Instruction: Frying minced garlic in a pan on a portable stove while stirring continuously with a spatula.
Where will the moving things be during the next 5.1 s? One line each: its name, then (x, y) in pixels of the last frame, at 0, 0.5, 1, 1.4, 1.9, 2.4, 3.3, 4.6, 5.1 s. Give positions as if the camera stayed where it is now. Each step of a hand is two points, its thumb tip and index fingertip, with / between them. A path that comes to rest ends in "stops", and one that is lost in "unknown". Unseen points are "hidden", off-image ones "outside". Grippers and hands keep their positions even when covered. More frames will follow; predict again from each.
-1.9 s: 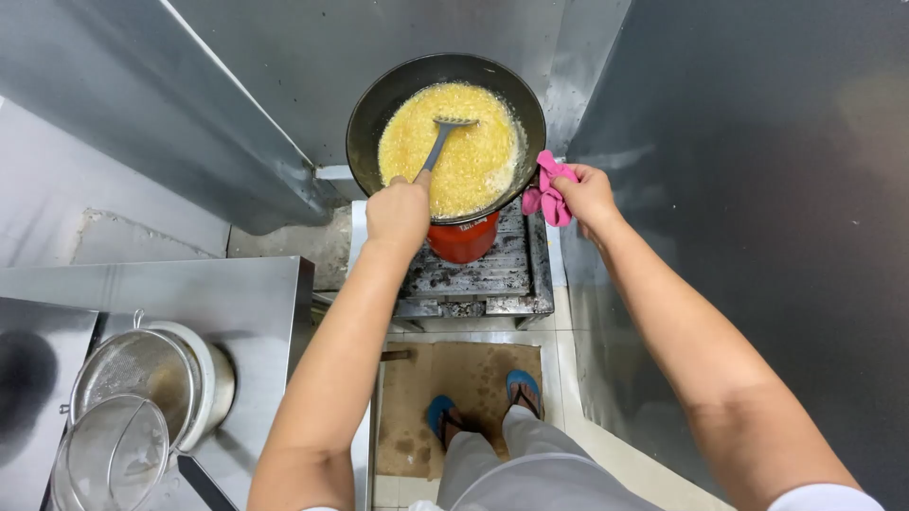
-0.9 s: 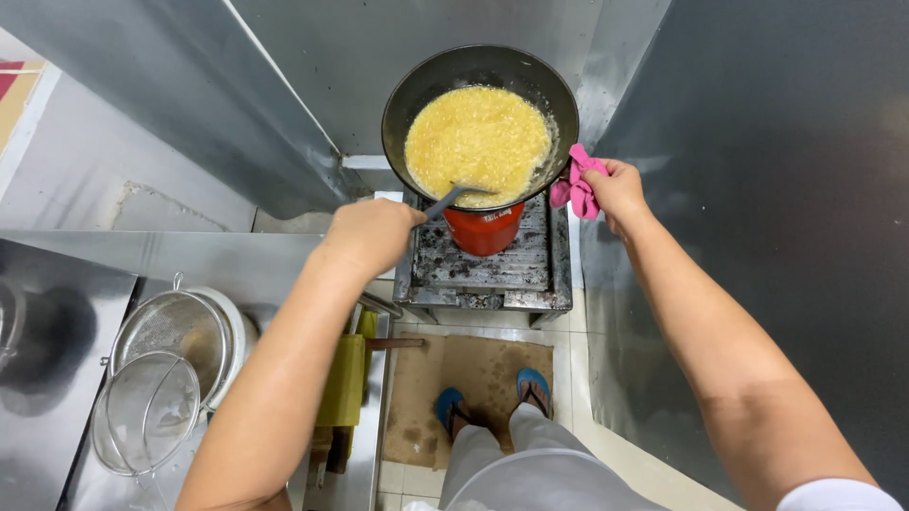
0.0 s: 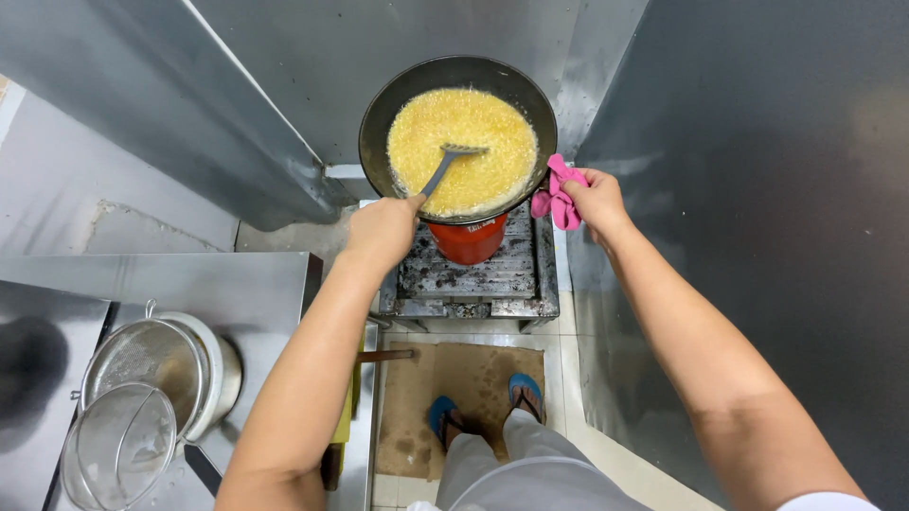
gray slotted spatula: (439, 173) (427, 151) (395, 191) (402, 215) (428, 195) (446, 146) (418, 216) (440, 158) (411, 201)
left hand: (412, 222)/(422, 204) (395, 196)/(411, 181) (365, 243)/(376, 236) (365, 243)/(372, 241) (390, 234)/(407, 231) (427, 190)/(435, 176) (382, 243)/(392, 231) (412, 202)/(427, 187) (376, 239)/(391, 240)

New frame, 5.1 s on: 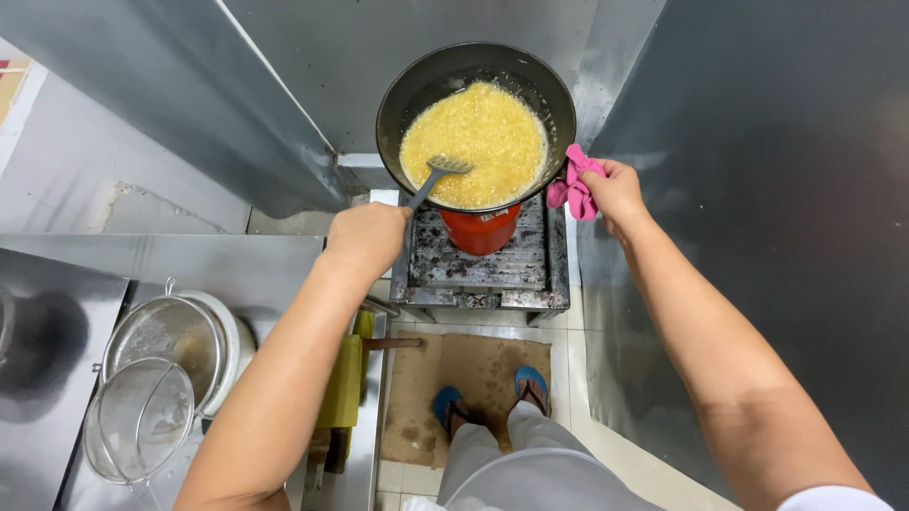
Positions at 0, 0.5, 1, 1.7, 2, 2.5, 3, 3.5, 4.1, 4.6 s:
gray slotted spatula: (426, 187) (415, 198) (414, 166) (470, 147) (450, 177) (405, 191) (454, 192) (470, 141) (474, 180) (420, 190)
left hand: (390, 224)/(405, 226) (375, 227)/(380, 227) (382, 207)/(391, 198) (444, 192)/(458, 178) (415, 221)/(431, 209) (367, 217)/(377, 213) (421, 231)/(432, 217) (443, 187)/(456, 171) (443, 221)/(452, 209) (379, 216)/(390, 207)

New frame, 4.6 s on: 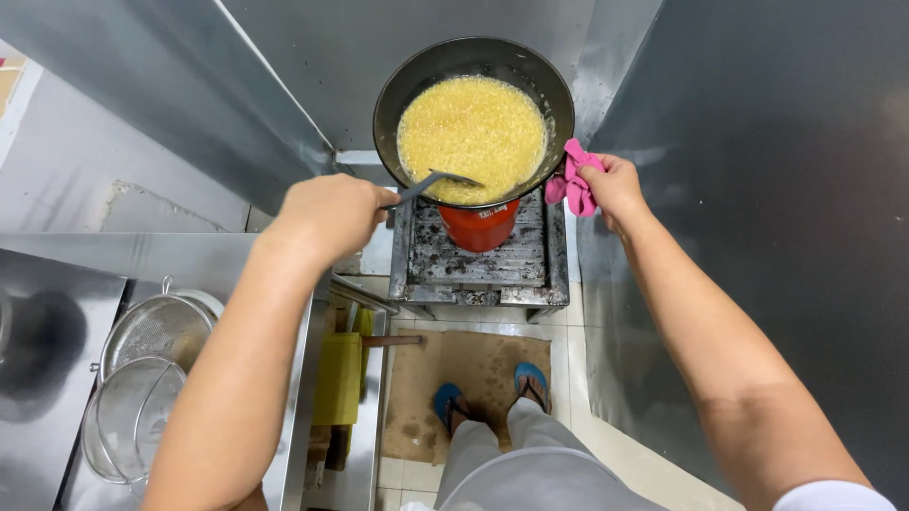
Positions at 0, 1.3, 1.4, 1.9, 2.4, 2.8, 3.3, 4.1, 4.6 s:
gray slotted spatula: (419, 187) (441, 159) (434, 169) (405, 187) (411, 177) (434, 136) (440, 151) (411, 186) (442, 168)
left hand: (378, 213)/(389, 204) (410, 200)/(426, 191) (400, 207)/(416, 201) (369, 212)/(377, 204) (379, 215)/(389, 204) (405, 180)/(420, 167) (409, 191)/(426, 181) (370, 218)/(379, 215) (412, 207)/(424, 202)

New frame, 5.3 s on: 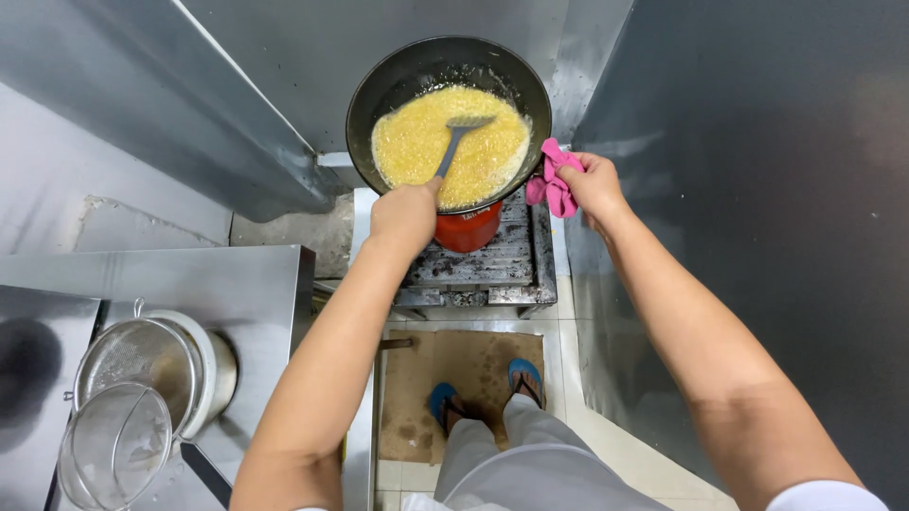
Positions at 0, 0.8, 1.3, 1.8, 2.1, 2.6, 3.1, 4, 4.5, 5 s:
gray slotted spatula: (447, 156) (383, 199) (425, 189) (441, 176) (434, 198) (451, 189) (448, 174) (453, 178) (447, 169) (438, 167)
left hand: (427, 202)/(440, 187) (341, 231)/(353, 221) (391, 233)/(404, 218) (416, 233)/(430, 213) (417, 247)/(425, 242) (431, 245)/(439, 231) (433, 226)/(440, 215) (441, 230)/(444, 222) (439, 223)/(440, 213) (430, 218)/(430, 208)

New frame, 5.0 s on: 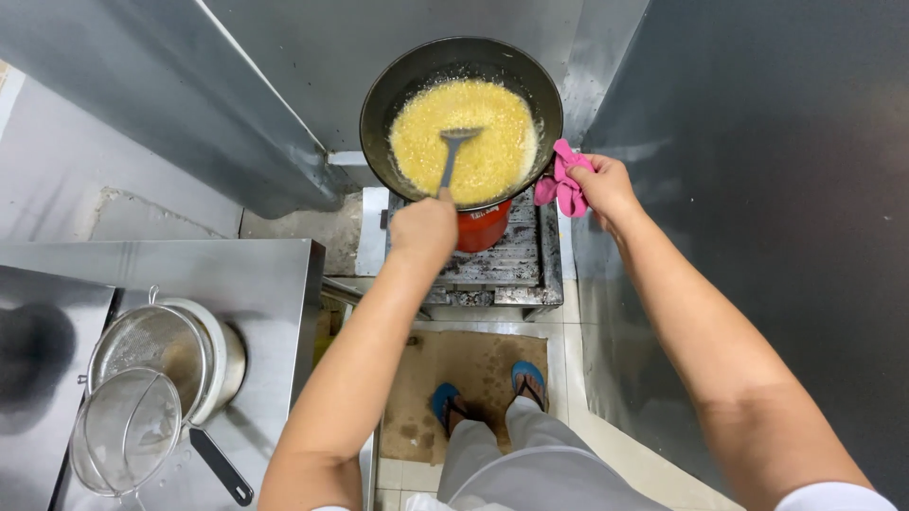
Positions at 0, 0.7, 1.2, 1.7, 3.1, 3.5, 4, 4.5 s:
gray slotted spatula: (449, 165) (445, 197) (454, 192) (462, 179) (436, 155) (450, 131) (459, 180) (411, 208)
left hand: (439, 215)/(440, 206) (443, 246)/(442, 245) (451, 244)/(450, 239) (452, 231)/(455, 214) (414, 201)/(423, 192) (435, 178)/(442, 162) (436, 230)/(444, 215) (379, 249)/(389, 235)
right hand: (568, 167)/(568, 161) (567, 169)/(565, 162) (567, 168)/(565, 163) (567, 167)/(566, 161) (564, 171)/(563, 163) (564, 170)/(562, 163) (565, 167)/(565, 158) (589, 157)/(588, 152)

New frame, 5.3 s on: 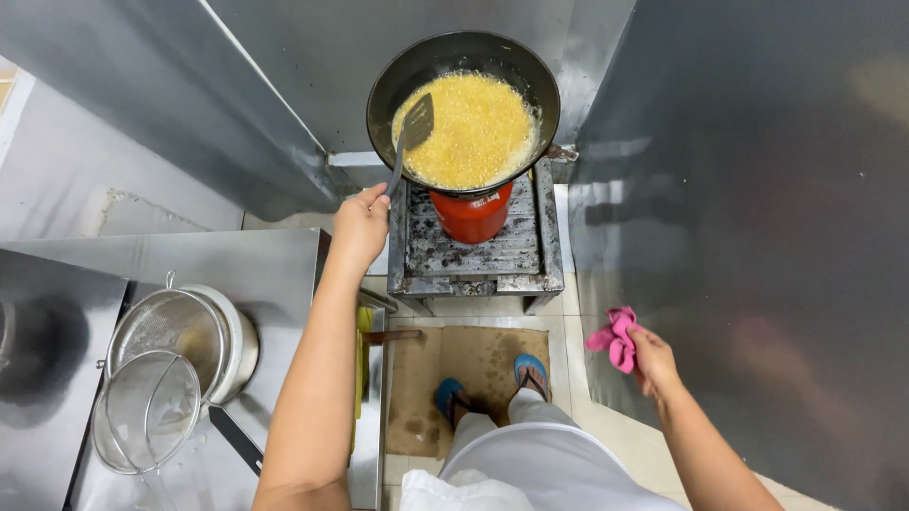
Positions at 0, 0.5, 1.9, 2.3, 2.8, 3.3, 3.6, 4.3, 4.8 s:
gray slotted spatula: (399, 160) (417, 172) (400, 194) (402, 198) (408, 198) (417, 201) (424, 205) (442, 166) (456, 125)
pink cloth: (615, 338) (630, 401) (624, 432) (624, 435) (615, 402) (593, 188) (573, 157) (568, 164) (568, 163)
left hand: (380, 197)/(384, 186) (402, 232)/(402, 211) (389, 262)/(389, 240) (393, 266)/(391, 243) (396, 268)/(393, 242) (397, 270)/(397, 249) (397, 265)/(401, 242) (414, 215)/(421, 216) (431, 173)/(441, 162)
right hand: (628, 322)/(628, 324) (642, 389)/(643, 390) (634, 419)/(635, 425) (635, 422)/(635, 430) (627, 394)/(624, 395) (616, 178)/(612, 176) (587, 138)/(586, 139) (572, 151)/(572, 146) (572, 152)/(573, 147)

